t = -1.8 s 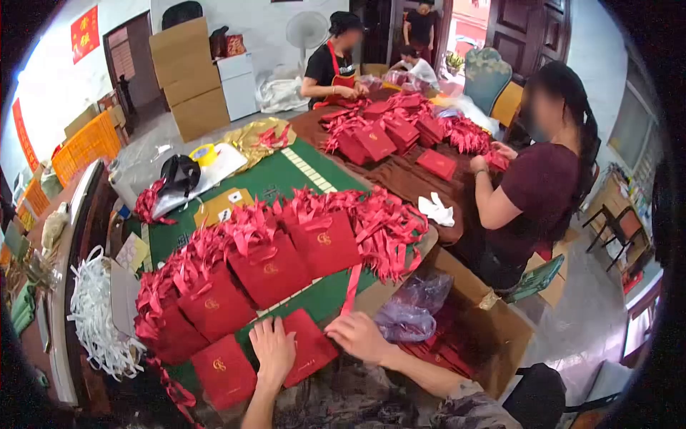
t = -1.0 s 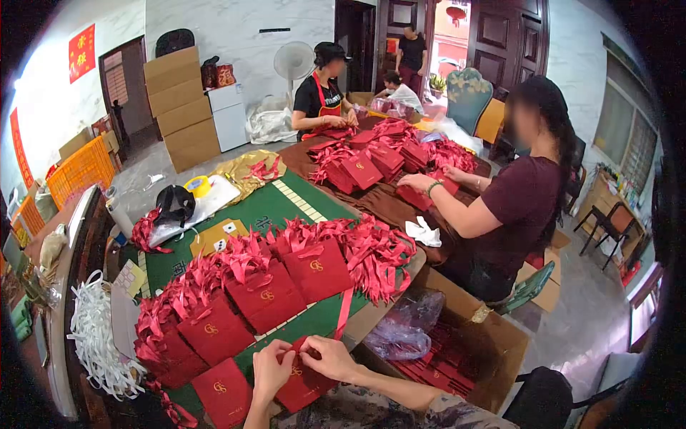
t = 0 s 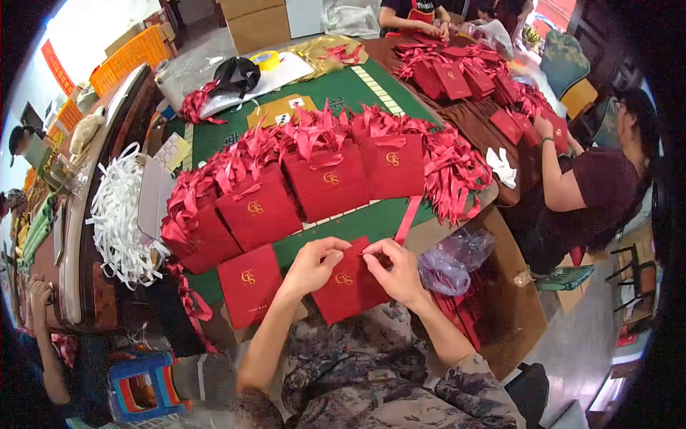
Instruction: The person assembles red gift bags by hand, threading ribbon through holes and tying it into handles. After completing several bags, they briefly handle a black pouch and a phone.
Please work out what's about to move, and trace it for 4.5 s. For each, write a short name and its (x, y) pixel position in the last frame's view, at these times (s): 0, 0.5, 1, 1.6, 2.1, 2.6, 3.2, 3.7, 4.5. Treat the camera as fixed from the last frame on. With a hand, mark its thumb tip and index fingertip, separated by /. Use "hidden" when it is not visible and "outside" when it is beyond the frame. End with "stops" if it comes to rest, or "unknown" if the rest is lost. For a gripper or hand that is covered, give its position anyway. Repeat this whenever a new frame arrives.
red gift bag with gold logo: (349, 282) (351, 283) (348, 293) (356, 294) (359, 287) (351, 290) (351, 290) (343, 275) (338, 265)
red satin ribbon: (407, 220) (405, 222) (406, 225) (406, 220) (411, 218) (405, 221) (406, 219) (381, 267) (403, 267)
left hand: (339, 253)/(346, 248) (342, 254)/(350, 250) (343, 263)/(348, 255) (356, 279)/(352, 270) (363, 275)/(365, 272) (354, 265)/(349, 260) (351, 264)/(347, 260) (344, 242)/(337, 237) (374, 265)/(385, 248)
right hand: (368, 256)/(370, 250) (367, 257)/(370, 252) (357, 265)/(359, 260) (369, 257)/(373, 254) (369, 266)/(366, 267) (354, 254)/(354, 261) (354, 243)/(354, 244) (391, 279)/(396, 272) (422, 238)/(433, 237)

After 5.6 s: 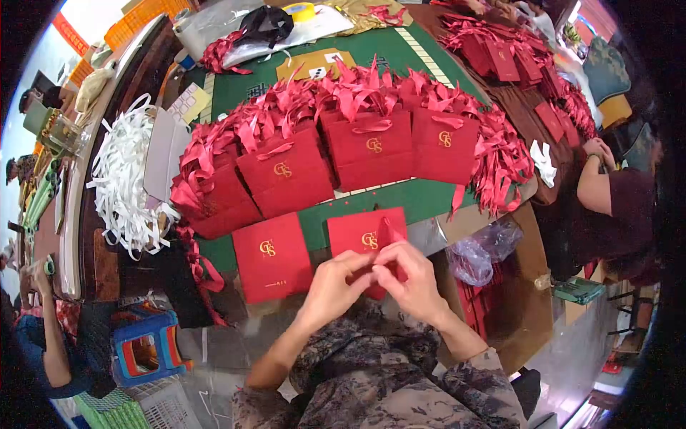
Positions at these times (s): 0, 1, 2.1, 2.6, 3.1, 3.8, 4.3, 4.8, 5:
red gift bag with gold logo: (368, 247) (373, 258) (382, 267) (381, 270) (386, 269) (391, 268) (393, 266) (402, 263) (397, 278)
red satin ribbon: (387, 238) (376, 229) (381, 248) (389, 284) (383, 277) (394, 266) (399, 270) (420, 218) (426, 202)
left hand: (368, 273)/(372, 253) (351, 234)/(354, 226) (362, 249)/(362, 242) (369, 251)/(374, 243) (365, 234)/(359, 224) (374, 220)/(369, 219) (385, 225)/(382, 223) (390, 286)/(381, 248) (383, 300)/(375, 261)
right hand: (378, 268)/(382, 259) (369, 238)/(371, 229) (385, 235)/(391, 229) (379, 233)/(381, 235) (401, 215)/(417, 219) (391, 210)/(394, 209) (394, 215)/(393, 217) (430, 190)/(428, 193) (437, 178)/(434, 182)

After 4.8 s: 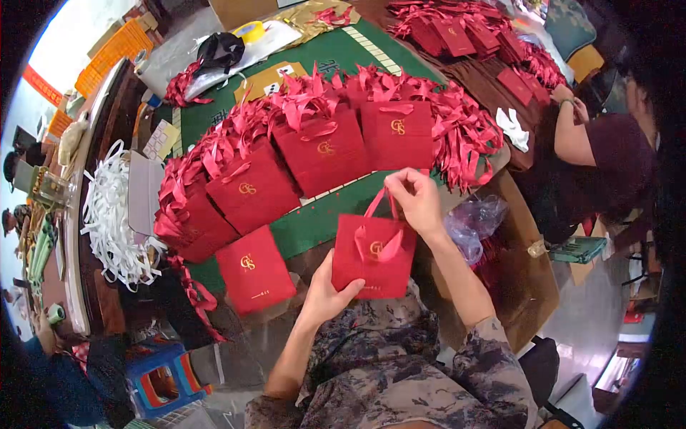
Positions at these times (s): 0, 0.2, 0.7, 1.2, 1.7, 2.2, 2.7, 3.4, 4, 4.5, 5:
red gift bag with gold logo: (373, 256) (370, 271) (322, 238) (352, 251) (360, 256) (359, 261) (364, 259) (356, 259) (354, 264) (338, 256) (322, 251)
red satin ribbon: (383, 209) (385, 192) (349, 191) (350, 198) (346, 202) (344, 204) (347, 207) (351, 212) (350, 210) (328, 202) (320, 201)
red satin ribbon: hidden hidden (425, 180) (419, 189) (408, 194) (408, 193) (408, 194) (412, 188) (414, 189) (387, 232) (378, 237)
left hand: (363, 280)/(349, 245) (359, 294)/(346, 258) (311, 277)/(315, 255) (367, 258)/(357, 227) (359, 241)/(351, 218) (360, 238)/(356, 225) (363, 238)/(363, 228) (364, 244)/(364, 239) (366, 245)/(361, 240) (339, 226)/(324, 223) (399, 258)/(398, 238)
right hand: (387, 180)/(387, 184) (392, 167)/(391, 172) (427, 202)/(420, 195) (410, 221)/(411, 217) (378, 234)/(378, 226) (375, 234)/(376, 227) (375, 234)/(378, 228) (374, 228)/(376, 229) (362, 234)/(370, 232) (395, 244)/(404, 236) (395, 258)/(402, 250)

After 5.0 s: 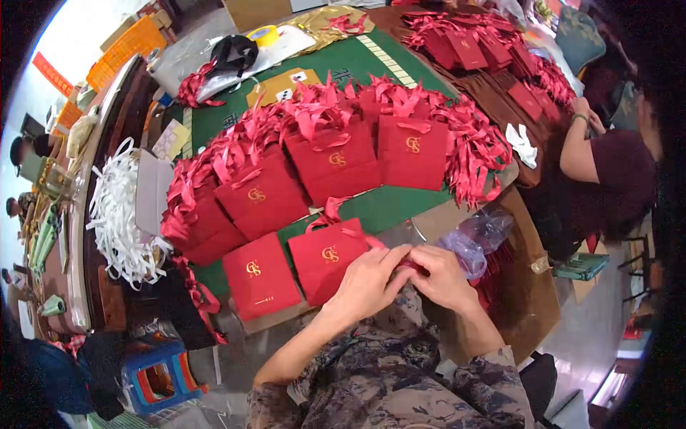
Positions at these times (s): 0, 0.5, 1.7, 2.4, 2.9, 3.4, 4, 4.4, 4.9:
red gift bag with gold logo: (330, 261) (330, 261) (347, 274) (351, 267) (360, 261) (361, 279) (365, 280) stops
red satin ribbon: (330, 210) (330, 210) (350, 216) (352, 212) (359, 208) (372, 220) (359, 230) (373, 217) (375, 212)
red satin ribbon: (386, 250) (389, 253) (392, 252) (392, 251) (394, 245) (373, 275) (378, 283) stops
left hand: (405, 272)/(406, 252) (382, 254)/(378, 251) (325, 250)/(326, 242) (324, 245)/(323, 243) (330, 243)/(330, 241) (349, 260)/(347, 254) (348, 256)/(344, 251) (350, 238)/(342, 233) (355, 233)/(349, 228)
right hand: (401, 271)/(408, 264) (407, 254)/(408, 247) (345, 253)/(348, 246) (338, 252)/(346, 248) (345, 250)/(349, 244) (354, 252)/(355, 248) (361, 216)/(362, 217) (371, 239)/(382, 233) (375, 231)/(379, 226)

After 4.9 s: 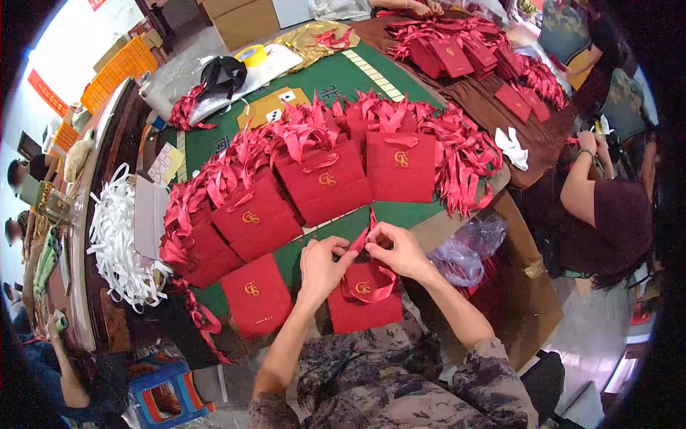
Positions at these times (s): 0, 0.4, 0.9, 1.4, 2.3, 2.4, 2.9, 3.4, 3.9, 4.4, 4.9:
red gift bag with gold logo: (363, 297) (362, 292) (365, 292) (364, 277) (370, 297) (372, 293) (415, 172) (405, 168) stops
red gift bag with gold logo: (256, 295) (256, 295) (256, 295) (256, 295) (256, 295) (256, 295) (256, 295) (256, 295) (262, 296) (303, 289) (343, 280)
red satin ribbon: (368, 228) (372, 220) (374, 219) (376, 223) (390, 248) (392, 241) hidden hidden hidden hidden hidden
red satin ribbon: (372, 295) (369, 292) (371, 292) (378, 282) (374, 270) (377, 265) (423, 153) (404, 137) (409, 143) stops
left hand: (349, 250)/(343, 245) (356, 247)/(355, 245) (360, 250)/(360, 246) (349, 261)/(339, 238) (369, 317)/(360, 292) (373, 313)/(363, 288) (366, 272)/(349, 251) (325, 296)/(319, 281) (296, 328)/(260, 296) (313, 325)/(305, 292) (371, 310)/(361, 276)
right hand: (368, 247)/(372, 242) (365, 244)/(363, 241) (367, 243)/(364, 242) (385, 226)/(384, 226) (409, 223)/(405, 232) (404, 248)/(400, 253) (433, 166)/(431, 155) (417, 138)/(429, 134) (449, 189)/(450, 184) (441, 241)/(438, 231) (448, 226)/(448, 217)

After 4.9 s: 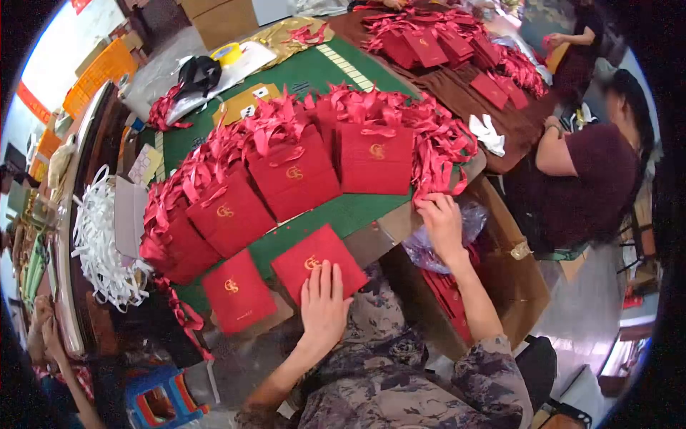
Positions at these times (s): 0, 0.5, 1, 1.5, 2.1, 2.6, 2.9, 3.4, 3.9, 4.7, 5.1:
red gift bag with gold logo: (318, 270) (320, 267) (321, 277) (327, 278) (331, 286) (323, 286) (330, 289) (316, 275) (308, 271) stops
red satin ribbon: (424, 187) (406, 210) (392, 220) (391, 221) (395, 220) (401, 216) (397, 218) (348, 261) (356, 274) (327, 270) (323, 265)
left hand: (348, 299)/(335, 265) (318, 258)/(297, 231) (324, 262)/(311, 243) (324, 262)/(320, 250) (324, 266)/(325, 255) (326, 269)/(335, 261) (339, 275)/(335, 267) (310, 248)/(298, 244) (360, 283)/(358, 270) (340, 280)/(340, 270) (329, 283)/(332, 281)
right hand: (422, 212)/(421, 203) (370, 251)/(363, 244) (336, 253)/(338, 246) (340, 256)/(342, 250) (334, 263)/(340, 251) (342, 257)/(350, 254) (332, 246)/(335, 250) (362, 276)/(370, 266) (363, 282)/(368, 275) (348, 286)/(344, 275) (333, 287)/(332, 279)

